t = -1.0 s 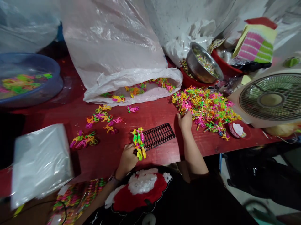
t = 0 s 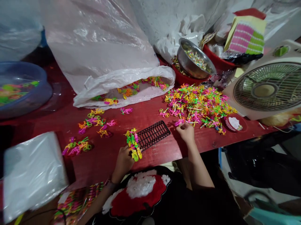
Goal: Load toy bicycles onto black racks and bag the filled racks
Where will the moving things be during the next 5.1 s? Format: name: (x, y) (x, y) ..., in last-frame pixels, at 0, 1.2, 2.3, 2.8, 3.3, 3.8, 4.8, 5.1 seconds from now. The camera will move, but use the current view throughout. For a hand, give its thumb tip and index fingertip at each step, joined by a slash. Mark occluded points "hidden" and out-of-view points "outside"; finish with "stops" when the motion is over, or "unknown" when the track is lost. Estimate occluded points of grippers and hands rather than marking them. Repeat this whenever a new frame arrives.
black plastic rack: hidden (147, 137) hidden (146, 134) (146, 135) (146, 137) (149, 143) (148, 141)
pink toy bicycle: (179, 123) (141, 155) stops
pink and yellow toy bicycle: hidden (161, 113) (137, 133) (137, 134) (135, 135) (140, 138) stops
pink toy bicycle: hidden hidden hidden hidden hidden (175, 113) (157, 128) (157, 128)
right hand: (177, 127)/(177, 127) (165, 120)/(158, 116) (139, 138)/(138, 138) (143, 139)/(135, 135) (142, 138)/(136, 136) (173, 118)/(173, 115) (162, 130)/(159, 125) (163, 130)/(160, 128)

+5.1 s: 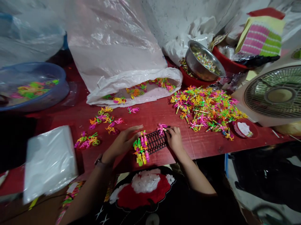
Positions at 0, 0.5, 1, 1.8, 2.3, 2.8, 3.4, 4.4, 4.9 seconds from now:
black plastic rack: (151, 142) (151, 142) (151, 142) (151, 142) (159, 141) (158, 143) (156, 140) (152, 143) (152, 143)
pink toy bicycle: (162, 129) (154, 149) (152, 155) (150, 154) (144, 158) stops
orange and green toy bicycle: hidden hidden hidden hidden hidden (175, 122) (148, 138) (143, 141) (143, 141)
pink, yellow and green toy bicycle: hidden hidden hidden hidden hidden hidden (190, 125) (188, 129) (159, 146)
left hand: (141, 134)/(143, 128) (145, 136)/(147, 129) (153, 147)/(154, 144) (150, 148)/(153, 146) (149, 149)/(151, 147) (146, 150)/(148, 148) (145, 149)/(147, 148) (148, 133)/(148, 135) (148, 135)/(150, 132)
right hand: (167, 131)/(165, 129) (152, 152)/(150, 149) (152, 152)/(147, 151) (151, 152)/(147, 153) (183, 128)/(179, 127) (177, 126)/(176, 128) (149, 139)/(146, 141) (194, 132)/(190, 128) (155, 149)/(157, 147)

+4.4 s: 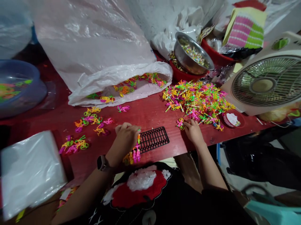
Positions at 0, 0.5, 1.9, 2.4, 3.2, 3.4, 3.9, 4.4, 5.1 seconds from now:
pink, yellow and green toy bicycle: (180, 123) (151, 142) (143, 150) (142, 155) (135, 155) stops
pink and orange toy bicycle: hidden hidden hidden hidden hidden (148, 126) (138, 136) (135, 137) (135, 136)
left hand: (140, 131)/(140, 133) (140, 132)/(142, 130) (134, 143)/(139, 139) (141, 149)/(143, 147) (130, 148)/(134, 144) (131, 146)/(134, 142) (136, 147)/(136, 149) (135, 147)/(134, 147) (135, 134)/(136, 131)
right hand: (187, 125)/(183, 122) (148, 145)/(150, 143) (146, 153)/(142, 153) (146, 154)/(139, 153) unknown

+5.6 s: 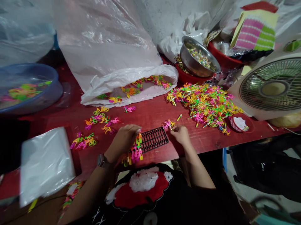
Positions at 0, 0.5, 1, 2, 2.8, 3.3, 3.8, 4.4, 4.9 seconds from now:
pink and yellow toy bicycle: (168, 125) (146, 149) (143, 151) stops
small yellow-green tube: (179, 117) (179, 117) (179, 117) (178, 117) (172, 122) (172, 120) (143, 129) (134, 138) (143, 134)
orange and pink toy bicycle: hidden hidden hidden hidden hidden (102, 127) (109, 123) (128, 135) (139, 130)
left hand: (140, 131)/(141, 130) (138, 148)/(141, 143) (141, 146)/(144, 146) (125, 132)/(127, 130) (96, 121)/(94, 120) (102, 124)/(97, 127) (112, 126)/(113, 131) (132, 135)/(130, 143) (137, 135)/(138, 136)
right hand: (170, 131)/(172, 132) (145, 153)/(143, 152) (143, 152)/(141, 151) (177, 117)/(179, 117) (172, 121)/(174, 123) (172, 121)/(173, 122) (151, 130)/(147, 128) (143, 139)/(142, 143) (149, 135)/(148, 134)

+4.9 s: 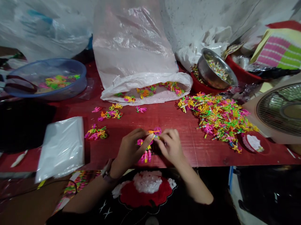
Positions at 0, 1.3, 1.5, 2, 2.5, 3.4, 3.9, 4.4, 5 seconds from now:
tangled bunch of toy bicycles: hidden hidden hidden hidden hidden hidden (210, 129) (197, 135) (193, 131)
left hand: (150, 137)/(150, 138) (153, 137)/(156, 129) (154, 136)/(155, 130) (152, 135)/(153, 135) (150, 137)/(151, 136) (149, 147)/(150, 148) (151, 145)/(150, 146) (154, 141)/(154, 141) (153, 141)/(152, 141)
right hand: (159, 138)/(158, 137) (153, 140)/(150, 141) (153, 140)/(149, 141) (152, 139)/(149, 139) (153, 139)/(150, 140) (151, 139)/(148, 139) (206, 131)/(213, 133) (198, 144)/(197, 144) (193, 137)/(192, 135)

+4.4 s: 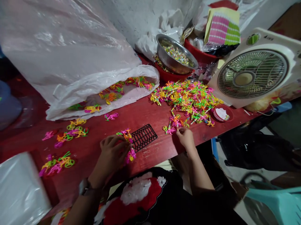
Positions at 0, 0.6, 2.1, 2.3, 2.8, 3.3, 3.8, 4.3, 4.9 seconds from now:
tangled bunch of toy bicycles: (175, 123) (168, 122) (142, 141) (141, 142) (140, 142) (142, 143) (144, 141) (141, 141) (140, 140)
left hand: (130, 146)/(130, 146) (128, 147)/(129, 146) (137, 149)/(137, 155) (134, 149)/(136, 154) (130, 146)/(134, 144) (132, 149)/(136, 144) (129, 146)/(132, 144) (122, 143)/(130, 133) (124, 147)/(132, 137)
right hand: (177, 131)/(177, 131) (168, 128)/(168, 126) (152, 146)/(148, 150) (152, 147)/(147, 151) (151, 153)/(144, 151) (154, 151)/(148, 150) (149, 155)/(145, 152) (140, 157)/(137, 156) (149, 149)/(146, 153)

